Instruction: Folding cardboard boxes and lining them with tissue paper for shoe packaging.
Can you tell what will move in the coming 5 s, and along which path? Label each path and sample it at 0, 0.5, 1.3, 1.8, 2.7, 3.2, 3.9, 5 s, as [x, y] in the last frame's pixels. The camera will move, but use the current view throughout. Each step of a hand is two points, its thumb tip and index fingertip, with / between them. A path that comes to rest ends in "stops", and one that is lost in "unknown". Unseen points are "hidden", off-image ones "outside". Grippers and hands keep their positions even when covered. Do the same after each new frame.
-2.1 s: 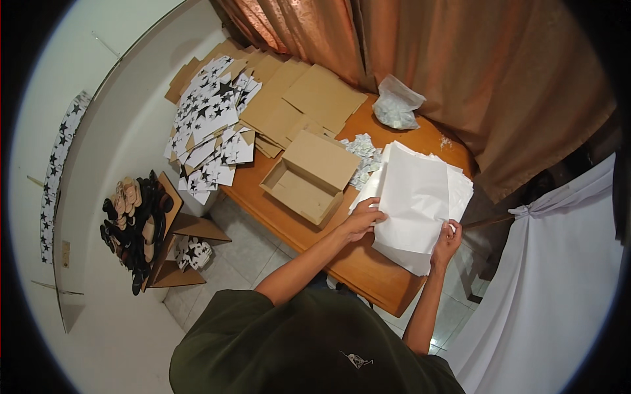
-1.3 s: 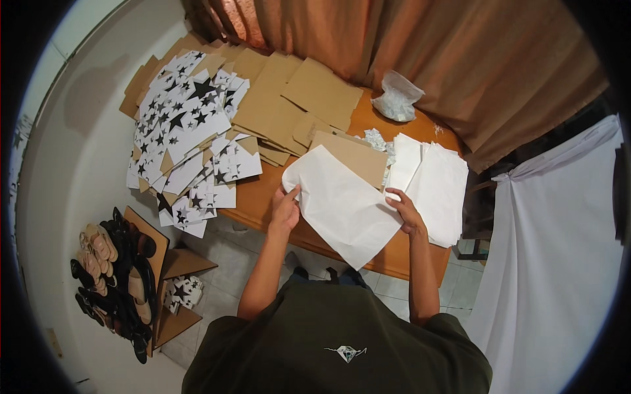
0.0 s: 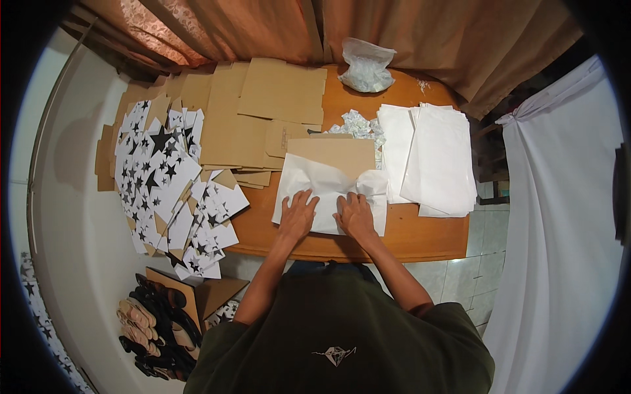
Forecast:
white tissue paper sheet: [328, 195] [325, 209] [322, 208] [329, 207] [305, 209] stops
plain brown cardboard shoebox: [332, 160] [332, 160] [316, 184] [328, 183] [304, 187] [311, 187] stops
small silica gel packet: hidden hidden hidden hidden hidden [375, 174] [392, 146] [314, 200]
left hand: [313, 213]/[316, 200] [300, 215]/[304, 203] [300, 212]/[303, 194] [310, 218]/[311, 192] [289, 212]/[284, 197] [375, 175]/[371, 169] [401, 146]/[391, 139] [305, 200]/[306, 196]
right hand: [337, 215]/[342, 200] [328, 214]/[329, 205] [327, 209]/[326, 196] [335, 209]/[336, 198] [303, 211]/[305, 200] [386, 176]/[387, 170] [405, 142]/[400, 136] [317, 200]/[318, 198]

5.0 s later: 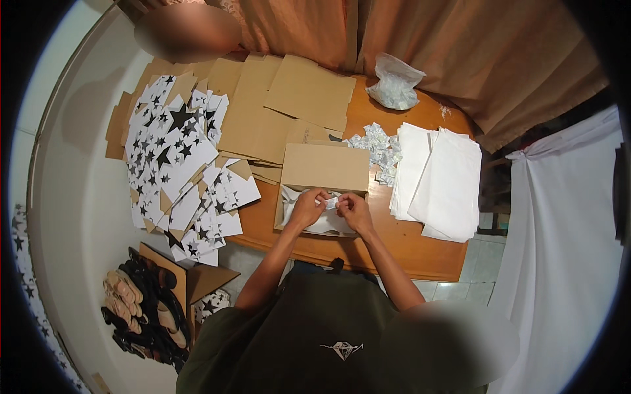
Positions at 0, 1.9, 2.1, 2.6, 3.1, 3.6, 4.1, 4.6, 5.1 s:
plain brown cardboard shoebox: [323, 189] [322, 195] [319, 198] [311, 205] [310, 214] [319, 212] [312, 215] [311, 212] [310, 210]
small silica gel packet: [331, 203] [307, 198] [307, 198] hidden hidden hidden hidden hidden hidden
left hand: [326, 202]/[327, 198] [307, 137]/[309, 132] [296, 159]/[299, 153] [280, 227]/[284, 222] [278, 247]/[280, 236] [295, 250]/[300, 244] [285, 252]/[287, 243] [277, 240]/[282, 223] [307, 261]/[290, 238]
right hand: [338, 203]/[338, 202] [333, 142]/[336, 136] [327, 162]/[328, 154] [312, 233]/[312, 224] [310, 255]/[312, 246] [337, 257]/[332, 252] [317, 255]/[317, 251] [327, 230]/[350, 208] [334, 233]/[346, 225]

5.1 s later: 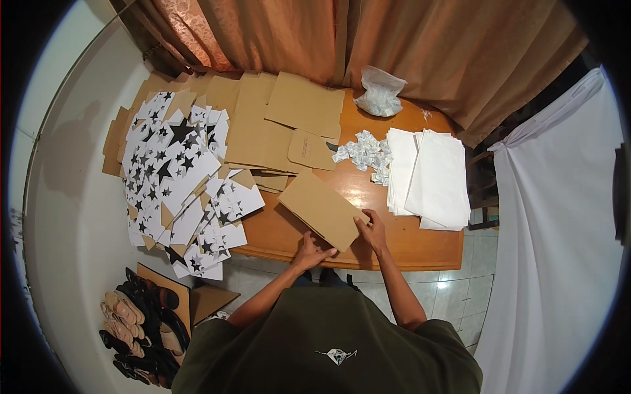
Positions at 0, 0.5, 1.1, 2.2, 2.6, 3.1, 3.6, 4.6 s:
plain brown cardboard shoebox: [322, 210] [333, 206] [123, 190] hidden hidden hidden hidden hidden
white star-patterned shoebox: [185, 158] [185, 158] [185, 158] [185, 158] [185, 158] [185, 158] [121, 198] [129, 159]
right hand: [356, 218]/[364, 211] [356, 244]/[363, 215] [120, 372]/[82, 334] unknown

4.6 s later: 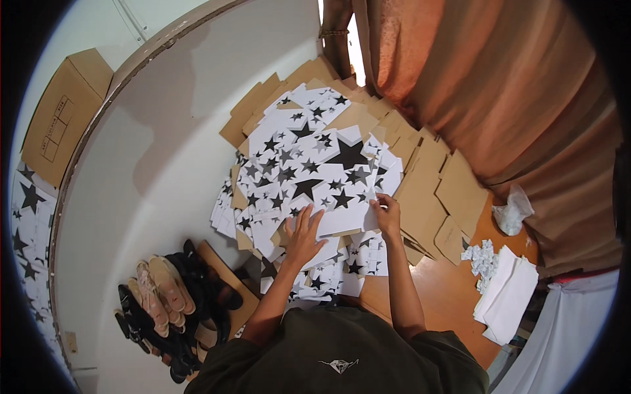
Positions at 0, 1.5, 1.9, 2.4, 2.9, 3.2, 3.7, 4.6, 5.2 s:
white star-patterned shoebox: [330, 182] [502, 337] [527, 355] [531, 345] [525, 326] [523, 322] [502, 319] [500, 314] [527, 317]
left hand: [325, 241]/[322, 213] [471, 350]/[475, 343] [519, 360]/[519, 355] [536, 354]/[539, 347] [533, 327]/[537, 313] [524, 324]/[530, 311] [500, 317]/[506, 301] [506, 316]/[502, 301] [537, 324]/[535, 297]
right hand: [371, 201]/[376, 196] [498, 366]/[507, 355] [532, 380]/[542, 352] [511, 374]/[538, 346] [539, 331]/[543, 319] [541, 326]/[544, 319] [514, 320]/[512, 313] [509, 315]/[508, 306] [535, 316]/[535, 303]

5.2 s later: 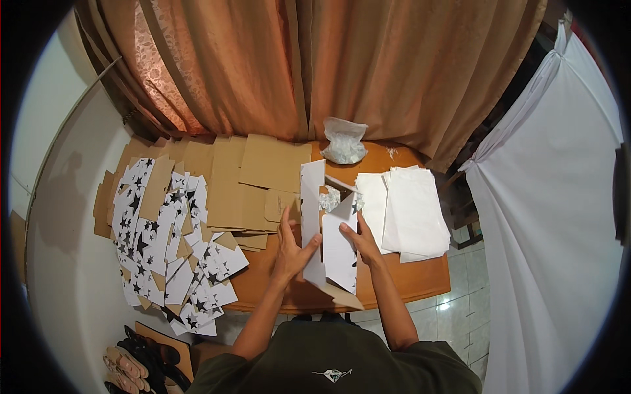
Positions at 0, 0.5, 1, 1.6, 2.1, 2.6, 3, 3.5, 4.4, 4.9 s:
white star-patterned shoebox: [329, 234] [334, 239] [342, 247] [344, 254] [336, 255] [339, 258] [339, 249] [333, 246] [330, 240] [329, 235]
left hand: [320, 236]/[293, 210] [330, 248]/[296, 212] [335, 256]/[302, 222] [340, 262]/[300, 226] [324, 255]/[293, 220] [332, 259]/[297, 225] [335, 253]/[297, 220] [330, 249]/[289, 218] [329, 243]/[291, 217] [328, 236]/[291, 212]
right hand: [339, 227]/[349, 211] [353, 221]/[357, 212] [373, 235]/[409, 200] [383, 231]/[394, 201] [334, 266]/[390, 205] [358, 238]/[386, 210] [370, 218]/[381, 206] [356, 220]/[369, 195] [352, 208]/[364, 185] [353, 198]/[368, 175]

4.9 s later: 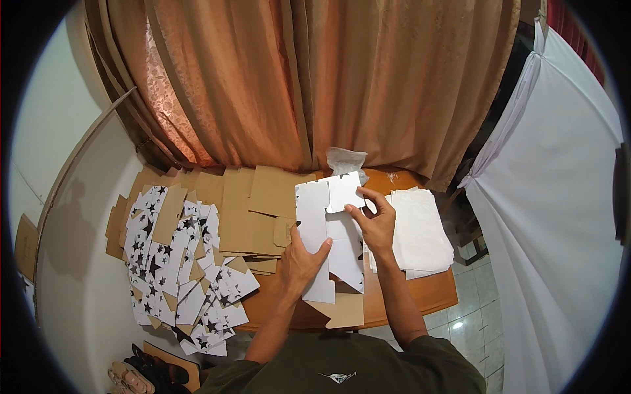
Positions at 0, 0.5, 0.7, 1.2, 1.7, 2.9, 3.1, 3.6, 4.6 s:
white star-patterned shoebox: [330, 239] [330, 240] [329, 239] [329, 240] [330, 241] [309, 246] [316, 252] [320, 267] [327, 272]
left hand: [329, 241]/[298, 223] [330, 242]/[296, 222] [328, 242]/[296, 222] [328, 243]/[295, 223] [328, 244]/[296, 226] [307, 241]/[281, 235] [315, 252]/[289, 245] [295, 250]/[282, 234] [308, 275]/[297, 260]
right hand: [347, 208]/[358, 188] [346, 211]/[354, 194] [346, 211]/[353, 193] [346, 210]/[355, 188] [348, 209]/[359, 184] [340, 272]/[339, 246] [342, 263]/[344, 243] [347, 268]/[339, 254] [349, 265]/[345, 257]

